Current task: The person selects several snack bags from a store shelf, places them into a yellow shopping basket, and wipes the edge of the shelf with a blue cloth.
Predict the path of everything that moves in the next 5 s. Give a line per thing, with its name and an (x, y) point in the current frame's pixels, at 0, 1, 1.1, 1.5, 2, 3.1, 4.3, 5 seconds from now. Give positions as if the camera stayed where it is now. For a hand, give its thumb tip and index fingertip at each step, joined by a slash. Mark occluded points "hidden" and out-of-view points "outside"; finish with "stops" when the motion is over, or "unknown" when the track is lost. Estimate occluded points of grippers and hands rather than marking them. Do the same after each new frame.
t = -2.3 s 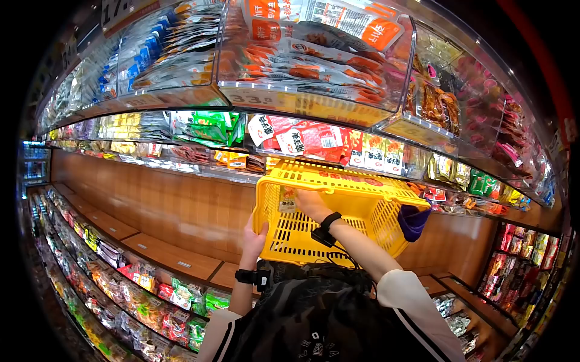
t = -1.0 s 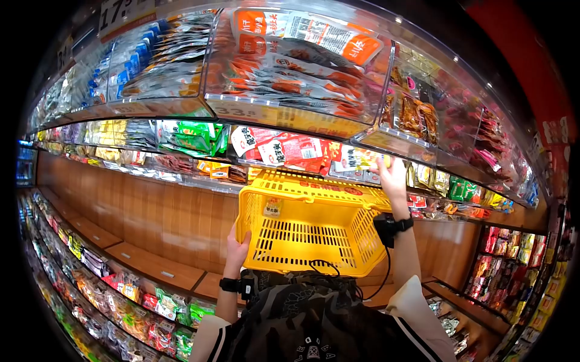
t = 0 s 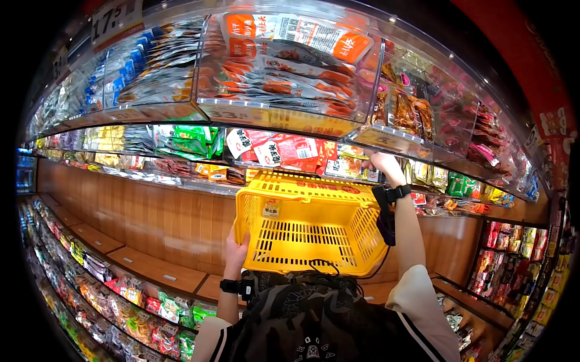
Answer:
yellow shopping basket: (308, 224) (313, 222) (316, 225) (312, 227) (312, 224) (311, 225) (319, 235) (323, 233)
blue-purple cloth: (385, 226) (385, 226) (385, 226) (385, 226) (385, 226) hidden (399, 223) (401, 223)
white and yellow snack packet: (271, 208) (270, 208) (271, 213) (299, 208) (365, 171) (357, 156) hidden hidden
right hand: (364, 149)/(365, 151) (270, 204)/(270, 200) (273, 199)/(271, 202) (309, 214)/(301, 209) (390, 158)/(382, 157) (370, 160)/(366, 153) (387, 224)/(391, 219) (389, 226)/(392, 221)

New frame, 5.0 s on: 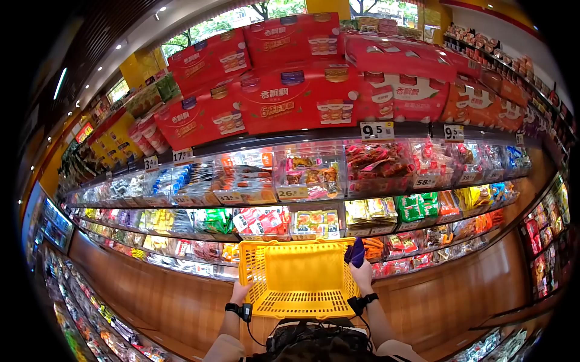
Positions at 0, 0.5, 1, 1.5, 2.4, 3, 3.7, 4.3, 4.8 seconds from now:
brown snack packets with pink ends: (321, 178) (321, 178) (321, 178) (321, 178) (317, 170) (281, 231) (265, 263) stops
right hand: (350, 260)/(356, 258) (350, 261)/(357, 258) (352, 263)/(363, 257) (346, 252)/(359, 246) (310, 170)/(327, 160) (286, 254)/(270, 239) (279, 174)/(279, 171) (290, 184)/(301, 161) (286, 183)/(296, 157)

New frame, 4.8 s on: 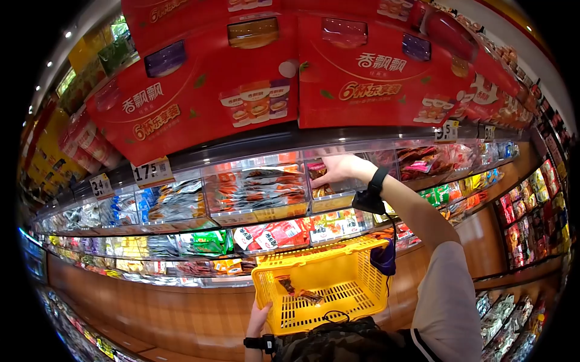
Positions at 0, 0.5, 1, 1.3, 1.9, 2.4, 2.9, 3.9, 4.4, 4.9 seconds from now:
blue-purple cloth: (383, 259) (383, 259) (383, 259) (383, 259) (383, 259) (383, 259) (383, 259) (418, 256) (353, 156) (355, 157)
bunch of brown and pink snack packets: (319, 177) (321, 175) (331, 171) (359, 168) (328, 253) (311, 278) (298, 286) (317, 291) stops
left hand: (271, 300)/(266, 291) (269, 300)/(266, 293) (271, 301)/(267, 293) (270, 301)/(265, 292) (266, 286)/(260, 272) (272, 288)/(268, 283) (284, 297)/(278, 287) (262, 284)/(251, 273) (291, 280)/(293, 266) (333, 208)/(344, 185)
right hand: (311, 185)/(315, 145) (318, 192)/(331, 160) (336, 161)/(347, 145) (370, 162)/(370, 155) (324, 260)/(326, 219) (322, 272)/(319, 261) (314, 299)/(318, 284) (423, 248)/(420, 234) (359, 144)/(359, 138) (350, 149)/(354, 150)

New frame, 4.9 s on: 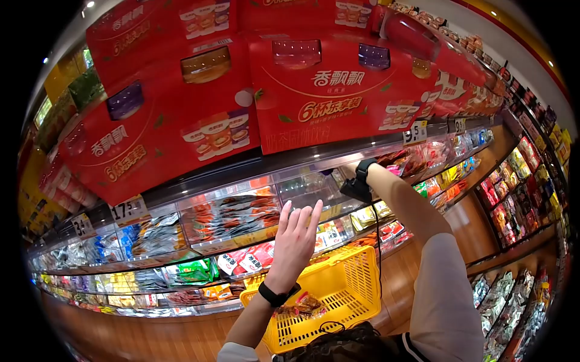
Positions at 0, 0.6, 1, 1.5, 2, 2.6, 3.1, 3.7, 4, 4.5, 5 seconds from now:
blue-purple cloth: (327, 171) (318, 165) (317, 166) (351, 196) (468, 209) (360, 209) (327, 185) (310, 185) (303, 186) (293, 186) (304, 202)
left hand: (310, 226)/(318, 202) (370, 289)/(369, 269) (388, 289)/(388, 280) (382, 306)/(387, 301) (392, 321)/(395, 323) (336, 304)/(340, 303) (323, 251)/(333, 244) (312, 222)/(319, 197) (312, 224)/(321, 201) stops
right hand: (321, 164)/(326, 164) (319, 163)/(318, 156) (320, 163)/(318, 155) (355, 187)/(353, 184) (488, 213)/(496, 191) (375, 209)/(372, 185) (336, 176)/(334, 162) (306, 147)/(310, 147) (299, 158)/(304, 156) (287, 181)/(294, 175) (315, 209)/(314, 201)

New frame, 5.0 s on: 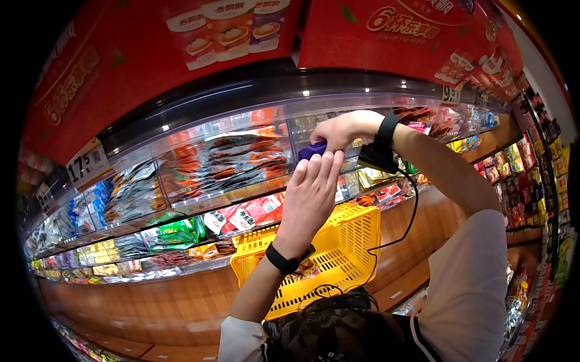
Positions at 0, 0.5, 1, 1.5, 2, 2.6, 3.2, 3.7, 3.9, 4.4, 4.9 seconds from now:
blue-purple cloth: (313, 150) (343, 126) (325, 128) (314, 135) (304, 143) (310, 139) (311, 146) (311, 151) (339, 149) (325, 141) (311, 133)
right hand: (326, 160)/(323, 150) (346, 117)/(350, 110) (319, 128)/(316, 118) (320, 119)/(323, 108) (306, 153)/(301, 142) (319, 142)/(317, 127) (311, 117)/(317, 106) (321, 156)/(312, 149) (354, 151)/(343, 141) (359, 127)/(364, 124) (305, 135)/(294, 124)

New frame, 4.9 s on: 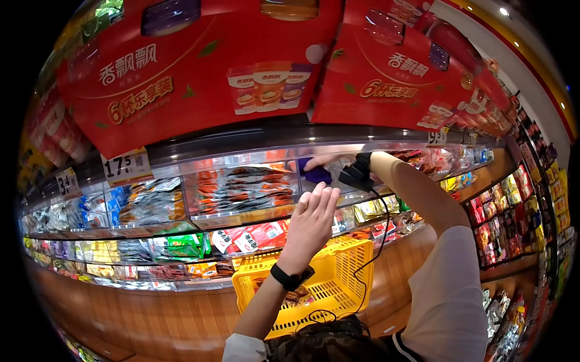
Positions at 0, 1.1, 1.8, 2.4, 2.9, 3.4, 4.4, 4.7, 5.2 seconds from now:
blue-purple cloth: (314, 170) (377, 238) (366, 271) (377, 254) (358, 261) stops
bunch of brown and pink snack packets: (299, 296) (299, 296) (299, 296) (299, 296) (298, 290) (302, 291) (343, 168) (308, 172) (300, 182)
left hand: (323, 210)/(334, 188) (323, 210)/(337, 188) (371, 269)/(374, 250) (356, 269)/(358, 258) (291, 286)/(283, 278) (299, 284)/(295, 284) (250, 294)/(252, 291) (243, 301)/(246, 298) (242, 300)/(243, 297)
right hand: (308, 171)/(300, 161) (404, 249)/(383, 224) (383, 270)/(377, 263) (394, 254)/(388, 242) (359, 260)/(366, 250) (384, 264)/(391, 254) (339, 155)/(346, 139) (312, 177)/(314, 164) (332, 294)/(318, 296)

